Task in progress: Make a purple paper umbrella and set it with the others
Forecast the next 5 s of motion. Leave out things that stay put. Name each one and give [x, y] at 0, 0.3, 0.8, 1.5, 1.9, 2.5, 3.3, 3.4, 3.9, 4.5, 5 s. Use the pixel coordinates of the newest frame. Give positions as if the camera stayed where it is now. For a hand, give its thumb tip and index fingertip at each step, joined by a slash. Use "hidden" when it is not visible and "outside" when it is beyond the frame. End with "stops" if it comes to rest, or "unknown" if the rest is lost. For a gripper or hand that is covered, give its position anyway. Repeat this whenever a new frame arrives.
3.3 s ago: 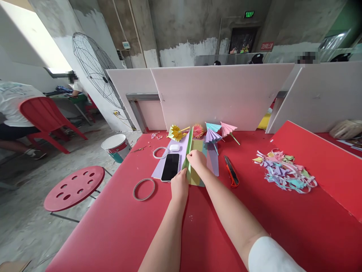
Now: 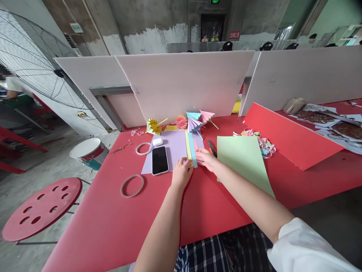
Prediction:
left hand: [191, 166]/[192, 161] [190, 163]/[193, 161] [190, 160]/[189, 162] [187, 158]/[187, 160] [187, 157]/[187, 161] [186, 157]/[186, 161] stops

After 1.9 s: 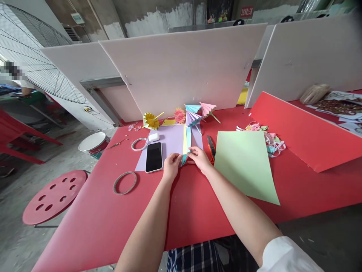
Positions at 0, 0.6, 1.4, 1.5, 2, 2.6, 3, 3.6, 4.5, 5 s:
light blue paper sheet: [189, 141] [189, 143] [189, 144] [189, 144] [189, 144] [189, 144] [189, 145] [186, 139] [185, 146] [181, 147]
left hand: [182, 155]/[182, 158] [181, 155]/[181, 158] [181, 154]/[181, 159] [181, 154]/[181, 159] [181, 155]/[181, 159] [181, 154]/[181, 159] [179, 153]/[179, 158] [181, 155]/[180, 153] [187, 164]/[185, 153] [176, 165]/[175, 151]
right hand: [187, 153]/[188, 149] [191, 157]/[190, 149] [190, 155]/[190, 149] [190, 155]/[190, 149] [190, 155]/[190, 149] [190, 156]/[190, 148] [193, 152]/[191, 150] [184, 144]/[187, 152] [182, 141]/[186, 141] [180, 137]/[185, 140]

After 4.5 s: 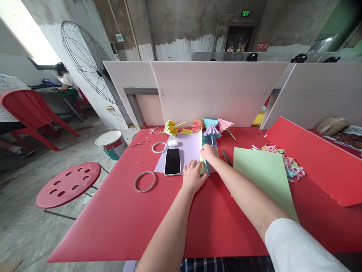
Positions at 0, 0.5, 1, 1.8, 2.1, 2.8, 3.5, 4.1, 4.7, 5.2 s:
light blue paper sheet: [205, 156] [203, 155] [202, 156] [204, 153] [204, 153] [195, 152] [253, 166] [266, 191] [264, 188] [269, 191]
black smartphone: [173, 161] [173, 161] [173, 161] [178, 183] [176, 204] [178, 203] [178, 203] [181, 201] [191, 165] [190, 165]
left hand: [204, 173]/[203, 163] [193, 173]/[193, 159] [190, 168]/[192, 161] [178, 194]/[176, 174] [180, 208]/[182, 182] [183, 164]/[183, 158] [194, 169]/[193, 164] [181, 213]/[176, 187] [199, 166]/[195, 149] [196, 130]/[194, 126]
right hand: [200, 150]/[203, 151] [199, 147]/[203, 150] [199, 148]/[200, 150] [202, 154]/[202, 156] [200, 156]/[202, 155] [195, 152]/[196, 155] [277, 178]/[275, 177] [290, 209]/[284, 202] [284, 206]/[278, 204] [286, 211]/[282, 213]

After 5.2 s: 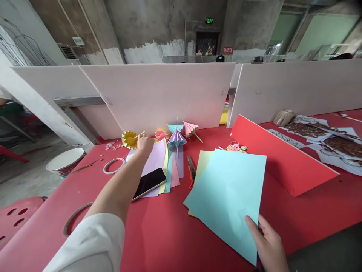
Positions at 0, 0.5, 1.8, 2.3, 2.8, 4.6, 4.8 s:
light green paper sheet: [204, 162] [204, 162] [204, 162] [204, 162] [204, 162] [217, 221] [208, 211]
light blue paper sheet: [231, 198] [232, 197] [235, 194] [258, 197] [222, 190] [230, 171] [231, 170]
orange and black utility knife: [192, 171] [192, 171] [192, 168] [190, 172] [184, 175] stops
small yellow paper piece: [153, 138] [153, 131] [151, 142] stops
left hand: [158, 141]/[155, 136] [150, 147]/[145, 143] [195, 175]/[192, 171] [189, 180]/[185, 174] [190, 195]/[193, 189] unknown
right hand: [245, 220]/[245, 220] [246, 221]/[244, 217] [262, 219]/[256, 209] [274, 221]/[261, 210] [242, 192]/[247, 184] [238, 180]/[230, 178] [238, 179]/[230, 178]

